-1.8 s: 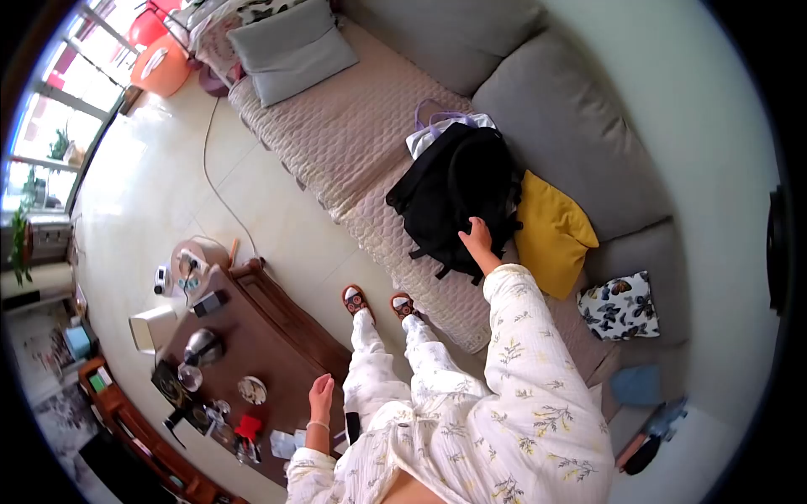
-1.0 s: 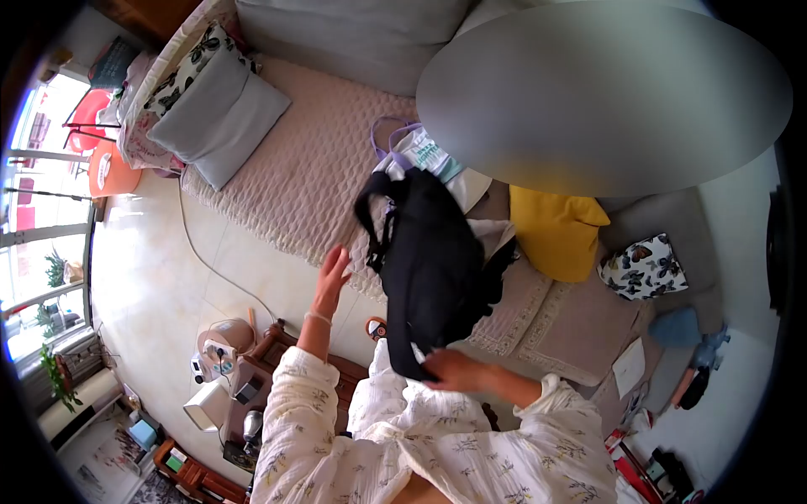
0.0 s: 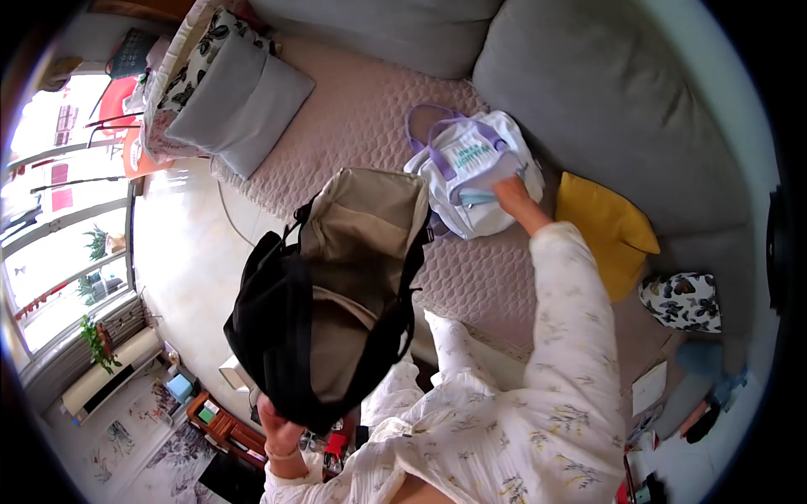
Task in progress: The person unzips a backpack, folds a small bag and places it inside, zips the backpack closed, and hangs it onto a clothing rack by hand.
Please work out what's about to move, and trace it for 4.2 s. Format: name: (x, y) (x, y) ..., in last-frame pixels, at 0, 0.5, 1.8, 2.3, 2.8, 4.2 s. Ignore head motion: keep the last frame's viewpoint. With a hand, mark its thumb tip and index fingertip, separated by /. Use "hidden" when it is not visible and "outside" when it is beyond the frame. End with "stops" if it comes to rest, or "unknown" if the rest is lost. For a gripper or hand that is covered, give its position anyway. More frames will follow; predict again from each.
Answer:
black backpack: (334, 302) (298, 314) (283, 356) (301, 371) (403, 379) (419, 421)
small white bag with purple straps: (477, 171) (492, 247) stops
left hand: (307, 416)/(288, 394) (243, 413)/(224, 401) (308, 427)/(328, 427) (303, 436)/(321, 420) (400, 412)/(416, 397) (320, 378)/(326, 380)
right hand: (499, 193)/(495, 188) (472, 262)/(486, 238) (393, 381)/(402, 364) (358, 380)/(367, 381) (339, 428)/(348, 416) (452, 458)/(461, 441)

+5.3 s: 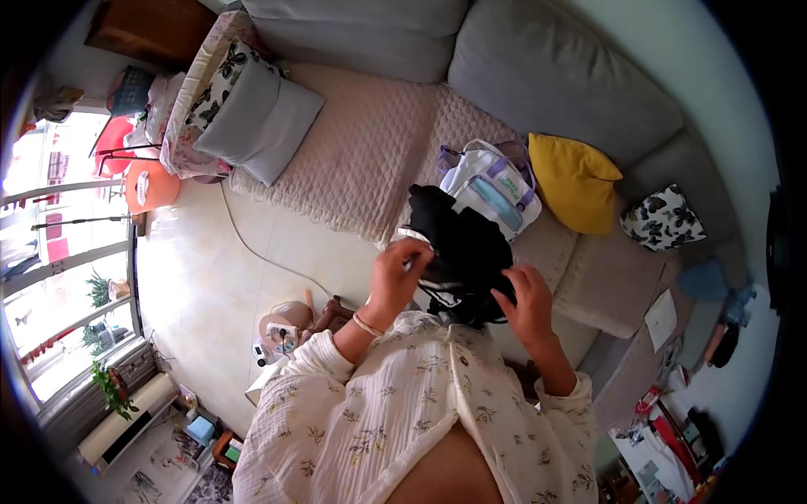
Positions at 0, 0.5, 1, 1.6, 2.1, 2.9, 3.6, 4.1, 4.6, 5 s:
black backpack: (460, 252) (431, 230) (448, 253) (434, 223) (426, 249) (465, 213) (469, 200) (474, 187) (478, 173) (476, 177)
left hand: (427, 255)/(426, 253) (393, 238)/(391, 238) (408, 219)/(414, 215) (458, 272)/(455, 269) (368, 219)/(363, 217) (438, 229)/(433, 224) (420, 179)/(427, 182) (459, 239)/(456, 230) (467, 216)/(456, 218) (458, 207)/(449, 205)
right hand: (497, 289)/(507, 275) (453, 285)/(465, 282) (490, 280)/(504, 278) (475, 286)/(477, 269) (462, 300)/(461, 288) (511, 193)/(512, 187) (455, 246)/(466, 244) (471, 239)/(478, 239) (477, 228)/(486, 225) (460, 228)/(469, 223)

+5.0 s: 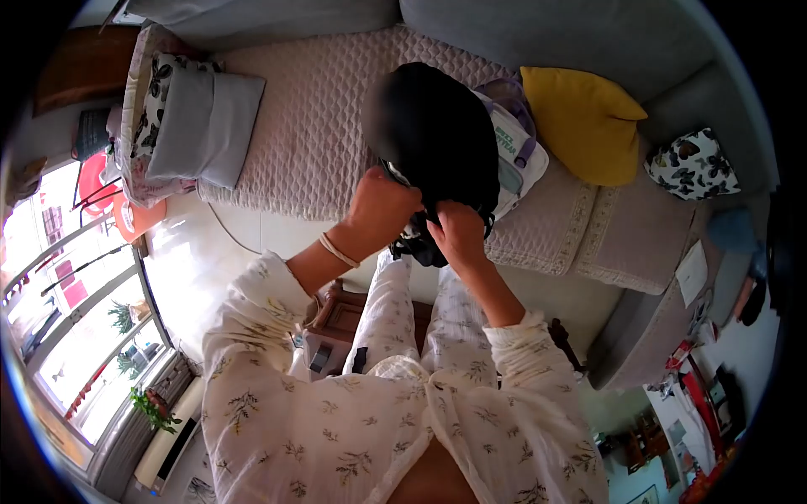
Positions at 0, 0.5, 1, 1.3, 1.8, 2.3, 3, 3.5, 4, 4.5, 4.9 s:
black backpack: (439, 149) (437, 169) (432, 175) (442, 192) (449, 194) (437, 169) (446, 159) stops
left hand: (414, 202)/(401, 202) (410, 198)/(405, 192) (398, 197)/(396, 194) (384, 192)/(383, 192) (354, 214)/(368, 212) (418, 209)/(408, 192) (456, 207)/(464, 188) (465, 212)/(467, 204) (452, 213)/(454, 206) (459, 221)/(464, 215) (451, 218)/(458, 213)
right hand: (429, 223)/(439, 216) (459, 247)/(469, 240) (433, 229)/(443, 225) (473, 258)/(484, 258) (550, 216)/(550, 218) (468, 192)/(470, 178) (487, 213)/(489, 209) (480, 219)/(483, 216) (462, 227)/(471, 226) (458, 236)/(465, 236) (462, 235)/(466, 231)

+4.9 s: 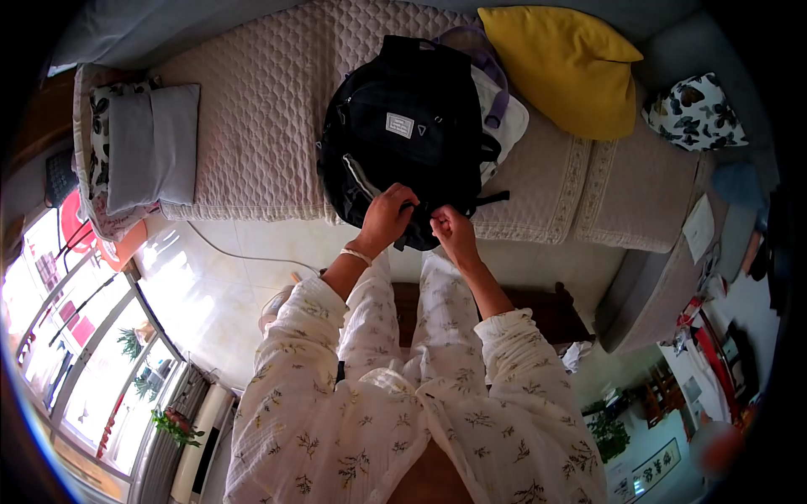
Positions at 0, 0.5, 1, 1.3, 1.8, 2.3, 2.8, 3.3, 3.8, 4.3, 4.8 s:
black backpack: (401, 135) (401, 137) (400, 136) (397, 134) (393, 136) (392, 141) (398, 155) (366, 147) (383, 145) (356, 169) (207, 277)
small white bag with purple straps: (501, 113) (501, 113) (501, 113) (501, 113) (501, 113) (501, 113) (501, 113) (501, 113) (501, 113) (457, 109) (450, 65)
left hand: (409, 207)/(416, 199) (419, 217)/(422, 202) (414, 220)/(420, 206) (423, 227)/(433, 212) (423, 211)/(423, 207) (422, 208)/(427, 199) (368, 149)/(362, 146) (372, 189)/(374, 181) (335, 207)/(332, 205) (285, 256)/(287, 255) (341, 211)/(322, 189)
right hand: (430, 221)/(434, 216) (429, 217)/(437, 212) (427, 206)/(433, 215) (435, 202)/(433, 214) (431, 209)/(434, 215) (417, 219)/(430, 219) (427, 230)/(447, 235) (394, 199)/(401, 185) (379, 212)/(379, 203) (512, 115)/(526, 109) (482, 182)/(485, 156)

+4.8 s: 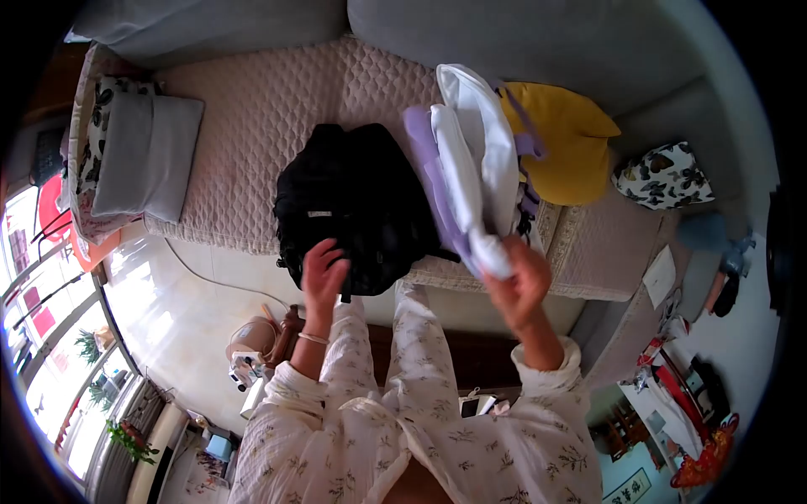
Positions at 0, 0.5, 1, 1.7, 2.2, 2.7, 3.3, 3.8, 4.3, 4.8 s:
small white bag with purple straps: (473, 170) (337, 220) (324, 237) (317, 229) (317, 222) (322, 226) (322, 228) (323, 228) (332, 237) (339, 236)
left hand: (346, 265)/(329, 242) (311, 288)/(314, 282) (280, 305)/(284, 300) (359, 307)/(357, 289) (342, 287)/(338, 272) (346, 292)/(360, 274) (341, 298)/(343, 287) (337, 291)/(333, 289) (305, 279)/(301, 274) (344, 283)/(341, 280)
right hand: (482, 264)/(488, 246) (359, 314)/(363, 287) (392, 262)/(394, 260) (377, 261)/(375, 261) (361, 292)/(358, 272) (370, 311)/(368, 296) (361, 291)/(367, 280) (357, 295)/(364, 289) (380, 308)/(386, 301) (379, 302)/(388, 279)

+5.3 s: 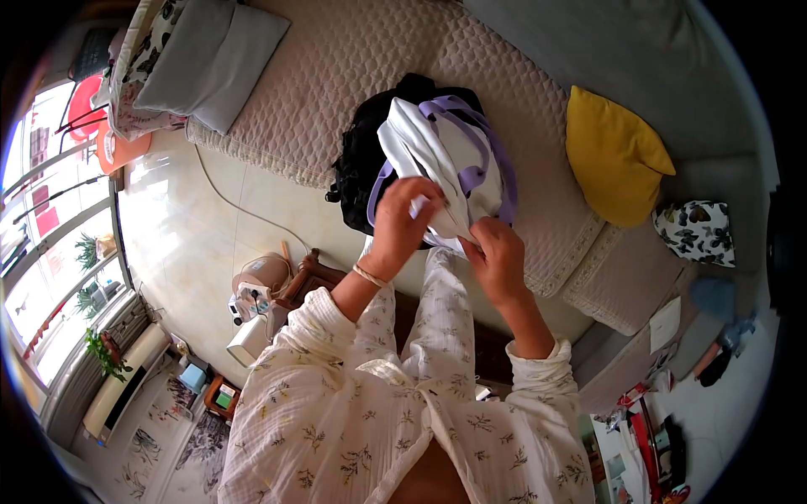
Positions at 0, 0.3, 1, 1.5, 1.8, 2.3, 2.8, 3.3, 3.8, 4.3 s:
black backpack: (363, 157) (363, 157) (363, 157) (363, 157) (363, 157) (363, 157) (363, 157) (440, 156) (432, 162) (369, 179)
small white bag with purple straps: (441, 170) (444, 192) (486, 192) (475, 229) (501, 247) (465, 179) (492, 186) (563, 194) (533, 166) (533, 166)
left hand: (433, 201)/(434, 197) (376, 138)/(376, 138) (488, 247)/(491, 243) (457, 181)/(456, 179) (390, 175)/(412, 169) (431, 187)/(410, 163) (479, 202)/(471, 179) (391, 111)/(388, 90) (398, 207)/(405, 192) (382, 230)/(372, 214)
right hand: (463, 242)/(476, 239) (500, 277)/(511, 271) (478, 244)/(487, 236) (497, 281)/(503, 269) (590, 301)/(594, 269) (520, 192)/(513, 191) (517, 196)/(532, 184) (583, 204)/(587, 202) (554, 187)/(571, 165) (457, 193)/(447, 184)

